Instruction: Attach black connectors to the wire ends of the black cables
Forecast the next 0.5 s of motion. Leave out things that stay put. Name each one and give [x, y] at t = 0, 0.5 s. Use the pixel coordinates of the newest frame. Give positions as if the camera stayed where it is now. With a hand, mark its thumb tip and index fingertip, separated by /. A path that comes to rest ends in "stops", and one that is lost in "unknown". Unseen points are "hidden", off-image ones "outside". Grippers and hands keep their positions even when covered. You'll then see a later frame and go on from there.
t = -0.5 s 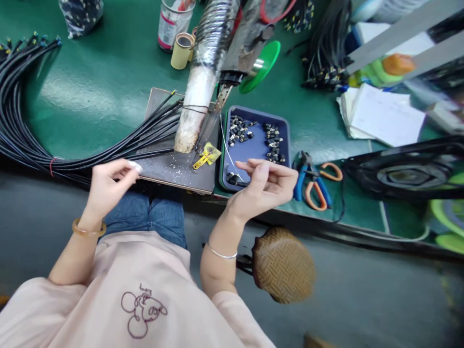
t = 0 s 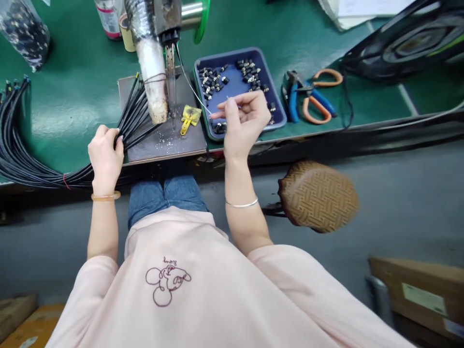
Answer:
left hand: [120, 139]/[123, 137] [115, 142]/[118, 145]

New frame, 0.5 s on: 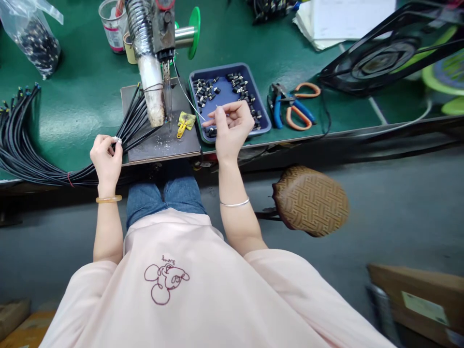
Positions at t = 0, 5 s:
silver solder wire: [186, 96] [199, 89]
left hand: [117, 143]/[119, 146] [98, 155]/[99, 149]
right hand: [217, 109]/[216, 115] [209, 115]/[213, 115]

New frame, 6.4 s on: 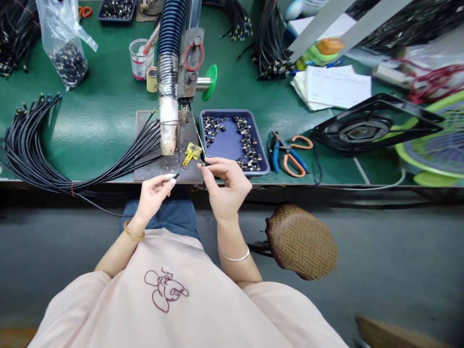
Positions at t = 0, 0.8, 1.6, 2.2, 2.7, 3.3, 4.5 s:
black cable: [105, 209] [108, 202] [107, 202] [108, 200] stops
small black connector: [202, 165] [191, 170] [211, 167] [187, 170] [183, 179] [183, 171] [182, 165]
left hand: [180, 181]/[177, 180] [192, 183]/[190, 183] [189, 190]/[188, 202] [181, 177]/[178, 186] [178, 176]/[172, 183] [180, 173]/[177, 181] [183, 164]/[179, 172]
right hand: [205, 167]/[205, 172] [192, 176]/[192, 180] [213, 168]/[213, 175] [188, 176]/[189, 180] [188, 179]/[187, 182] [186, 174]/[189, 178] [184, 170]/[185, 176]

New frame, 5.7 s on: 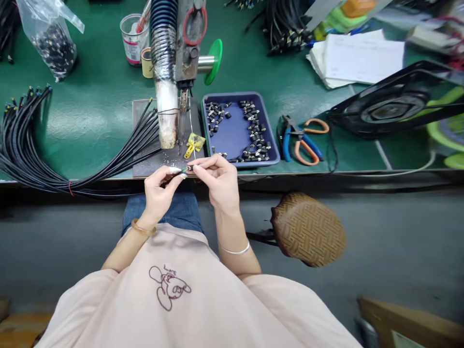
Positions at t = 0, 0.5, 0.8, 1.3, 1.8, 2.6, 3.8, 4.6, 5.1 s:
small black connector: [189, 168] [181, 173] [181, 173] [180, 170] [180, 168] [180, 166] [182, 157] [187, 167] [184, 168]
left hand: [187, 174]/[181, 175] [176, 171]/[175, 181] [174, 172]/[174, 181] [176, 171]/[176, 180] [176, 169]/[175, 179] [177, 168]/[174, 176] [180, 160]/[175, 168] [185, 174]/[181, 179] [182, 171]/[180, 179]
right hand: [193, 166]/[199, 170] [183, 170]/[188, 174] [181, 171]/[187, 174] [180, 170]/[186, 174] [181, 168]/[185, 172] [183, 168]/[185, 172] [184, 162]/[183, 168] [186, 165]/[188, 171] [181, 169]/[184, 170]

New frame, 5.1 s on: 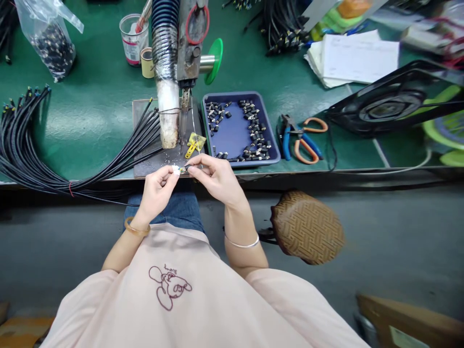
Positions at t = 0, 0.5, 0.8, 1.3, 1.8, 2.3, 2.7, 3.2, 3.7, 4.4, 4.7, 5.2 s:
small black connector: [186, 168] [184, 164] [185, 162] [185, 156] [185, 156] [184, 157] [184, 158] [188, 165] [181, 173] [182, 170] [184, 167] [181, 176]
silver solder wire: [194, 124] [196, 136] [192, 130] [193, 123] [192, 124] [190, 124] [192, 123] [204, 123] [204, 131] [200, 134] [199, 138] [198, 138]
left hand: [184, 171]/[182, 178] [183, 166]/[179, 176] [184, 161]/[178, 174] [185, 154]/[182, 165] [183, 155]/[180, 166] [183, 155]/[179, 167] [182, 156]/[178, 168] [184, 167]/[179, 179] [184, 174]/[180, 181] [182, 176]/[178, 180] [181, 176]/[178, 178] [179, 176]/[176, 186]
right hand: [183, 169]/[186, 170] [209, 160]/[206, 148] [192, 168]/[191, 170] [189, 163]/[188, 169] [189, 164]/[188, 170] [187, 163]/[187, 170] [187, 166]/[187, 173] [201, 161]/[196, 159] [183, 170]/[180, 171] [185, 178]/[178, 170] [185, 184]/[176, 180] [184, 178]/[177, 177]

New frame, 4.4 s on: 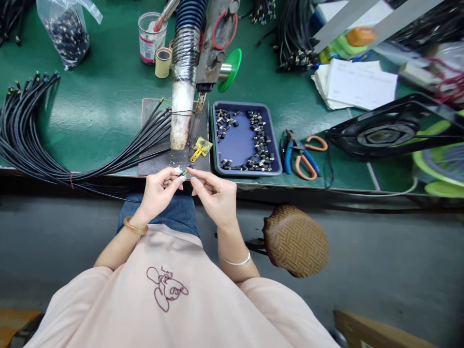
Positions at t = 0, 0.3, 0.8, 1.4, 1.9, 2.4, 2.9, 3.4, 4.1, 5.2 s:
small black connector: [188, 171] [190, 168] [186, 176] [189, 177] [191, 181] [192, 181] [192, 174] [190, 175] [192, 177] [191, 162]
silver solder wire: [210, 137] [210, 141] [208, 141] [206, 142] [209, 142] [206, 138] [205, 135] [204, 135] [205, 135] [205, 127]
left hand: [188, 177]/[183, 181] [187, 176]/[183, 179] [185, 176]/[180, 186] [187, 180]/[182, 188] [186, 182]/[180, 198] [187, 184]/[186, 189] [188, 178]/[186, 183] [189, 177]/[183, 185] [191, 181]/[184, 188] [191, 166]/[186, 170]
right hand: [191, 179]/[184, 171] [190, 185]/[181, 180] [189, 179]/[182, 178] [191, 180]/[182, 177] [194, 180]/[187, 179] [192, 181]/[193, 185] [193, 172]/[190, 172] [191, 172]/[187, 172] [193, 175]/[197, 182] [194, 168]/[192, 173]

